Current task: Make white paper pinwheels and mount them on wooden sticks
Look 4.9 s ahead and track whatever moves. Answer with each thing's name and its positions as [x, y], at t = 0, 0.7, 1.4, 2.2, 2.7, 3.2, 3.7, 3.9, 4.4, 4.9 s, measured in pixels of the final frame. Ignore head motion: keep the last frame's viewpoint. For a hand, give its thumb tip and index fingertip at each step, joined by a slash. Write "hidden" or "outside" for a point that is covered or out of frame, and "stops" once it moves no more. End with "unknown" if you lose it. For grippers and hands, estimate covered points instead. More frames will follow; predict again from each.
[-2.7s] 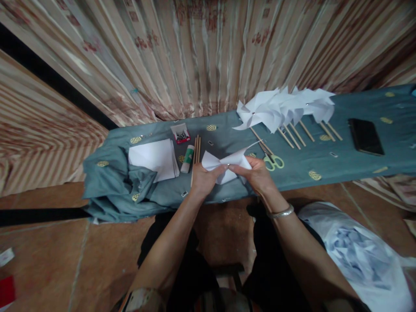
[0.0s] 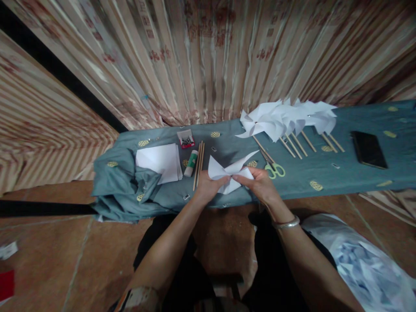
white paper pinwheel: [231, 176] [230, 175] [237, 180] [237, 186] [236, 186] [253, 177] [267, 180] [266, 184] [264, 183] [262, 184]
wooden stick: [202, 162] [202, 162] [202, 162] [209, 160] [212, 160] [248, 153] [258, 159] [262, 158] [269, 158] [266, 162]
left hand: [231, 177]/[226, 171] [232, 177]/[226, 175] [199, 165]/[204, 161] [204, 169]/[208, 161] [205, 168]/[208, 159] [223, 175]/[227, 176] [232, 183]/[236, 182] [233, 183]/[237, 182] [232, 184]/[236, 182] [229, 186]/[233, 185]
right hand: [232, 176]/[233, 175] [231, 177]/[233, 176] [246, 183]/[244, 185] [246, 189]/[243, 190] [245, 188]/[241, 189] [262, 180]/[256, 178] [271, 182]/[266, 175] [276, 183]/[269, 176] [276, 181]/[265, 176] [272, 183]/[264, 176]

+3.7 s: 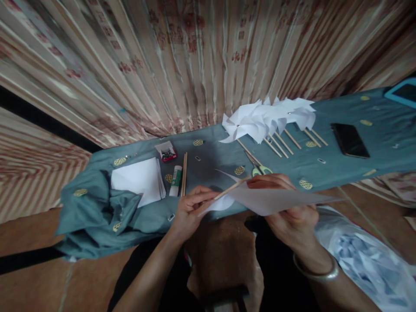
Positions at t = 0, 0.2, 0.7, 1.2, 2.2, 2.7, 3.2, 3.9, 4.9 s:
white paper pinwheel: [250, 197] [250, 201] [248, 202] [245, 202] [236, 179] [229, 184] [230, 182] [228, 183] [226, 184]
wooden stick: [221, 194] [223, 195] [227, 194] [225, 195] [220, 199] [212, 210] [214, 211] [214, 215] [210, 218]
left hand: [216, 201]/[220, 197] [216, 202]/[221, 198] [216, 202]/[221, 198] [214, 204]/[218, 200] [214, 199]/[220, 194] [211, 204]/[215, 200] [212, 204]/[216, 200] [214, 206]/[214, 202] [209, 206]/[214, 202]
right hand: [255, 197]/[248, 192] [260, 198]/[251, 192] [260, 197]/[248, 193] [256, 199]/[246, 193] [236, 182]/[239, 180] [230, 187]/[233, 180] [230, 187]/[232, 181] [229, 186]/[228, 181] [227, 189]/[229, 183]

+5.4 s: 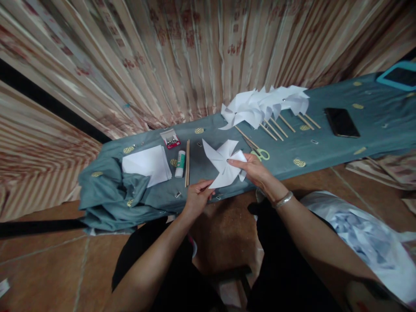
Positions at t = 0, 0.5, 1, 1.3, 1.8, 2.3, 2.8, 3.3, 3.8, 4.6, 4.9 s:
white paper pinwheel: [226, 160] [224, 159] [223, 163] [222, 166] [218, 175] stops
wooden stick: [213, 183] [211, 183] [212, 189] [212, 199] [211, 207] [214, 212] [214, 210] [215, 211] [217, 209] [219, 209] [220, 208]
left hand: [215, 188]/[219, 181] [216, 186]/[216, 188] [218, 190]/[216, 193] [219, 195]/[217, 192] [218, 205]/[217, 198] [219, 204]/[218, 198] [220, 203]/[218, 198] [220, 202]/[218, 199] [221, 200]/[218, 199] [222, 201]/[227, 204] [221, 200]/[228, 204]
right hand: [227, 162]/[227, 161] [225, 161]/[224, 160] [222, 164]/[223, 163] [222, 168]/[224, 167] [219, 177]/[221, 176] [220, 176]/[221, 175] [217, 175]/[223, 171] [217, 175]/[225, 171] [217, 176]/[222, 169] [216, 180]/[223, 173] [216, 179]/[224, 173]

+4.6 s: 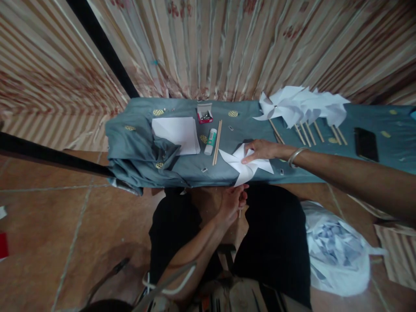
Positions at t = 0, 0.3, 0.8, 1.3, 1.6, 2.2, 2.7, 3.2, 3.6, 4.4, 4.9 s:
white paper pinwheel: [243, 162] [243, 162] [242, 161] [242, 161] [242, 161] [244, 159] [251, 154] [264, 122] [256, 110] [261, 107] [263, 105]
wooden stick: [241, 191] [243, 190] [246, 189] [253, 189] [255, 188] [253, 189] [254, 188] [262, 162] [255, 146] [258, 145] [258, 142]
left hand: [246, 184]/[249, 188] [247, 183]/[249, 188] [251, 182]/[253, 189] [258, 182]/[259, 187] [261, 181]/[262, 186] [257, 182]/[259, 186] [259, 179]/[259, 183] [269, 151]/[269, 157] [261, 138]/[261, 143] [264, 139]/[261, 142] [264, 144]/[257, 142]
right hand: [241, 164]/[247, 160] [241, 163]/[248, 160] [240, 163]/[247, 160] [239, 162]/[246, 159] [240, 162]/[246, 159] [241, 160]/[248, 159] [252, 141]/[253, 154] [307, 125]/[295, 127] [274, 141]/[266, 151] [259, 155]/[255, 162] [259, 152]/[255, 160]

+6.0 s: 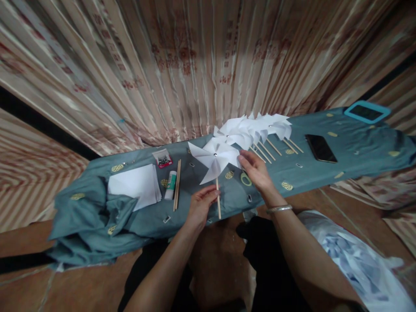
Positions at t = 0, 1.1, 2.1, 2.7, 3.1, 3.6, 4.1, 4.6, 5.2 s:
right hand: [238, 156]/[237, 152] [231, 163]/[235, 171] [224, 170]/[228, 178] [216, 177]/[221, 182] [225, 169]/[229, 179] [241, 157]/[240, 154] [236, 160]/[234, 159] [235, 162]/[234, 163] [232, 164]/[234, 166]

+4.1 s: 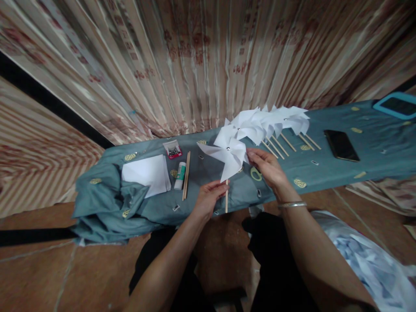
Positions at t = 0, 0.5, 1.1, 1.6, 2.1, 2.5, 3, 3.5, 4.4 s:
wooden stick: [227, 184] [226, 182] [226, 181] [225, 181] [224, 179] [226, 177] [228, 174] [228, 175] [229, 181]
left hand: [232, 186]/[228, 183] [231, 185]/[227, 182] [230, 184]/[225, 180] [230, 184]/[225, 181] [229, 183]/[224, 180] [230, 181]/[224, 177] [233, 178]/[230, 173] [232, 178]/[229, 174] [233, 185]/[230, 181]
right hand: [247, 153]/[245, 152] [246, 154]/[244, 156] [243, 157]/[244, 159] [241, 158]/[243, 163] [238, 161]/[241, 166] [236, 161]/[236, 168] [232, 163]/[231, 171] [225, 169]/[231, 176] [255, 149]/[257, 150]

